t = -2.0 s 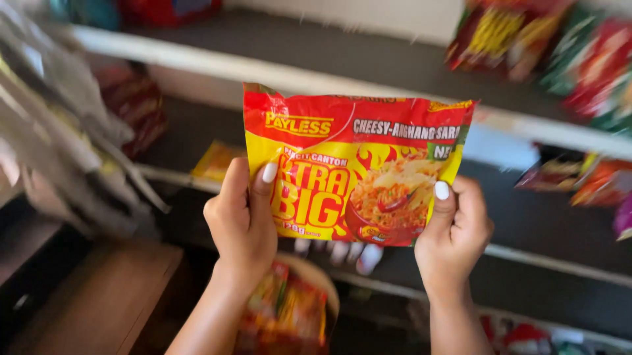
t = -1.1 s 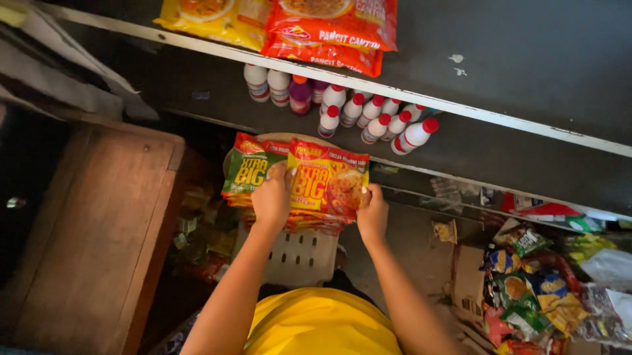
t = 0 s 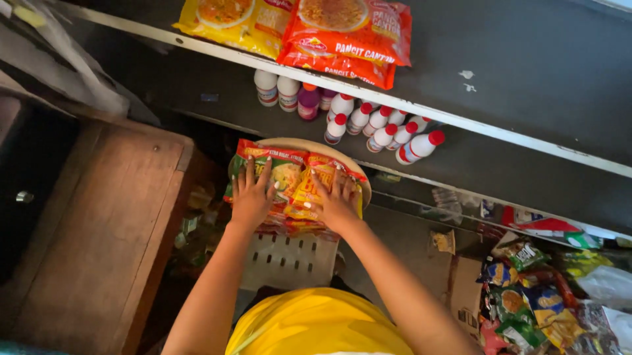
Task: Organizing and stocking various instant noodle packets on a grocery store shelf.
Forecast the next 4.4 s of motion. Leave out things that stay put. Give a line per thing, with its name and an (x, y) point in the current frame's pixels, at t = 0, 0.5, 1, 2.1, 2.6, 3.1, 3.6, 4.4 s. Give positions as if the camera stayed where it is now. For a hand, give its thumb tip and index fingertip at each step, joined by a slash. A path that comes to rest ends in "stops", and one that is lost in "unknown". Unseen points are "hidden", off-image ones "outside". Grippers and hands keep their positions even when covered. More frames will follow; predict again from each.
yellow Xtra Big noodle packet: (326, 189) (306, 192) stops
maroon Xtra Big noodle packet: hidden hidden hidden outside outside hidden (363, 120) (250, 153)
left hand: (275, 186)/(268, 159) (302, 169)/(303, 134) (506, 69)/outside outside outside unknown
right hand: (308, 205)/(315, 174) (359, 188)/(363, 161) outside outside outside unknown

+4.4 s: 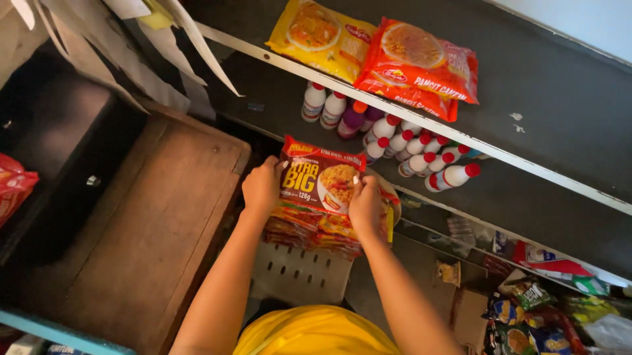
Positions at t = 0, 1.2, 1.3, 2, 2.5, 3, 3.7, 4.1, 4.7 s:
maroon Xtra Big noodle packet: (321, 179) (325, 196) stops
green Xtra Big noodle packet: outside outside outside outside outside outside hidden outside (423, 237)
left hand: (284, 163)/(276, 166) (392, 223)/(390, 200) (429, 237)/(428, 217) outside outside outside unknown
right hand: (357, 181)/(363, 182) (461, 228)/(470, 218) (498, 235)/(509, 225) outside outside outside outside outside (452, 233)/(450, 236)

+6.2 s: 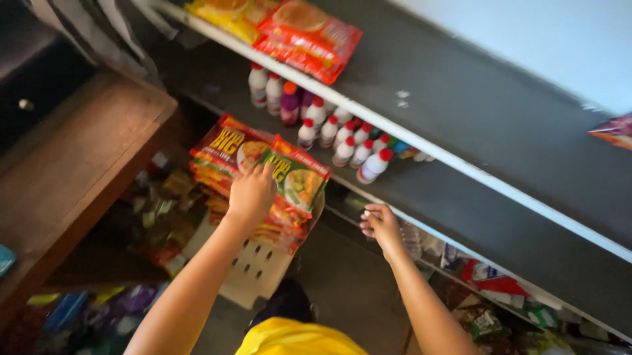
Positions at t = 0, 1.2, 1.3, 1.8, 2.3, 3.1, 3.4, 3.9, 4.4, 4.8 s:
green Xtra Big noodle packet: (294, 177) hidden hidden hidden hidden hidden (282, 167) stops
red Xtra Big noodle packet: hidden outside outside outside outside hidden hidden (389, 200) (268, 229) (239, 152)
left hand: (271, 181)/(267, 173) outside outside outside outside outside outside (329, 134)/(315, 106) (219, 228)/(222, 225) (197, 134)/(196, 136)
right hand: (368, 214)/(367, 208) outside outside outside outside outside outside (421, 209)/(415, 193) (304, 236)/(299, 234) (278, 177)/(280, 179)

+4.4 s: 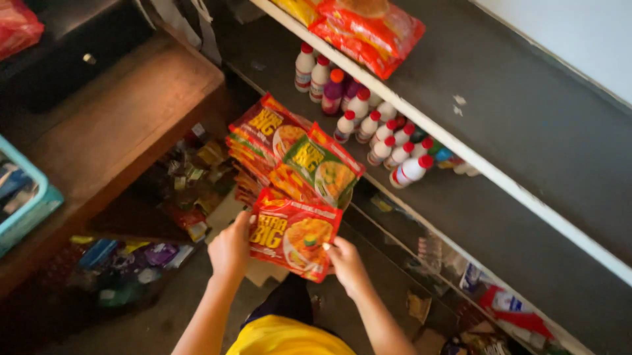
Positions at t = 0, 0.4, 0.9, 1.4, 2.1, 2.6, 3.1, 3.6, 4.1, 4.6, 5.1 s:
red Xtra Big noodle packet: (294, 235) (280, 153) (275, 142) (256, 147) stops
green Lucky Me noodle packet: outside outside outside outside outside outside outside (476, 178) (422, 118) (414, 123) (395, 120)
left hand: (246, 224)/(248, 220) (241, 127)/(239, 127) (236, 117)/(231, 118) (327, 137)/(333, 111) outside outside outside (430, 172)/(460, 149) (384, 101)/(403, 87) (402, 107)/(403, 93) (504, 175)/(520, 155)
right hand: (326, 246)/(321, 242) (311, 181)/(311, 183) (318, 175)/(312, 174) (419, 198)/(408, 185) outside outside outside (490, 204)/(505, 186) (443, 149)/(448, 143) (438, 150)/(449, 135) (583, 218)/(596, 206)

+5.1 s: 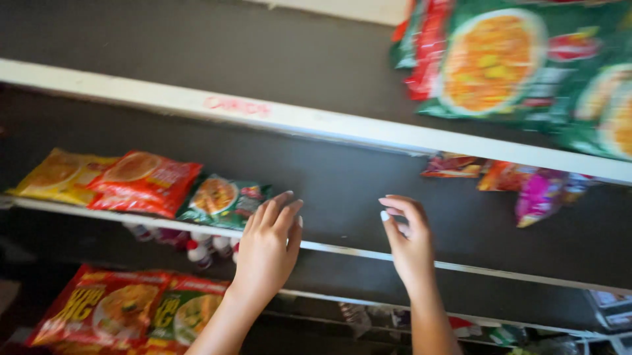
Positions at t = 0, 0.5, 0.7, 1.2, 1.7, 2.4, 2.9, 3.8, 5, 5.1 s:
green Lucky Me noodle packet: (513, 64) (513, 64) (513, 64) (495, 103) (527, 164) (248, 191) (230, 199) (222, 223) stops
green Lucky Me noodle packet: (604, 108) (604, 108) (604, 108) (604, 108) (604, 108) (604, 108) (604, 108) (604, 108) outside outside
left hand: (295, 222)/(294, 203) (439, 173)/(464, 131) (458, 138)/(483, 84) (452, 124)/(457, 81) (429, 179)/(454, 129) (182, 193)/(178, 195) (189, 191)/(178, 189) (481, 172)/(484, 144) (511, 102)/(509, 79) (464, 118)/(450, 122)
right hand: (383, 216)/(384, 203) (574, 169)/(586, 141) (554, 128)/(565, 93) (522, 122)/(533, 95) (559, 183)/(602, 143) (304, 197)/(301, 174) (272, 212)/(268, 191) outside outside outside

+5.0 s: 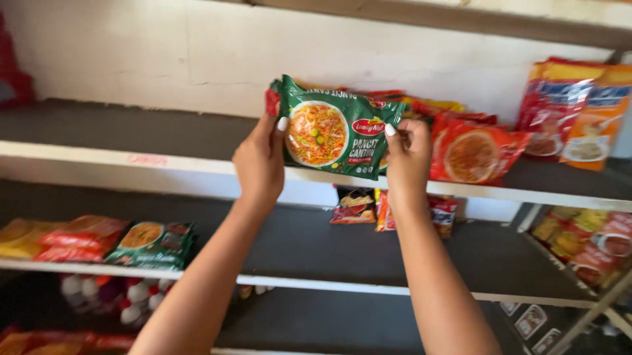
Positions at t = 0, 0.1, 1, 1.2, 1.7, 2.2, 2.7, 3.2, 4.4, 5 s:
green Lucky Me noodle packet: (334, 132) (314, 139) (154, 218) (156, 218) (134, 223) stops
green Lucky Me noodle packet: hidden (411, 134) (411, 134) (411, 134) (411, 134) (411, 134) (379, 141) (377, 149) (154, 171) (169, 206)
left hand: (277, 128)/(275, 118) (254, 138)/(251, 142) (122, 215)/(119, 215) (124, 216)/(122, 216) (131, 203)/(123, 206) (260, 186)/(252, 185) (330, 131)/(323, 125) (337, 146)/(336, 142) (70, 158)/(65, 161) (115, 189)/(112, 191)
right hand: (387, 128)/(395, 125) (367, 132)/(375, 130) (208, 208)/(212, 206) (209, 208)/(215, 206) (240, 198)/(244, 201) (325, 180)/(326, 185) (415, 148)/(411, 142) (406, 147)/(413, 145) (208, 168)/(209, 167) (199, 197)/(205, 199)

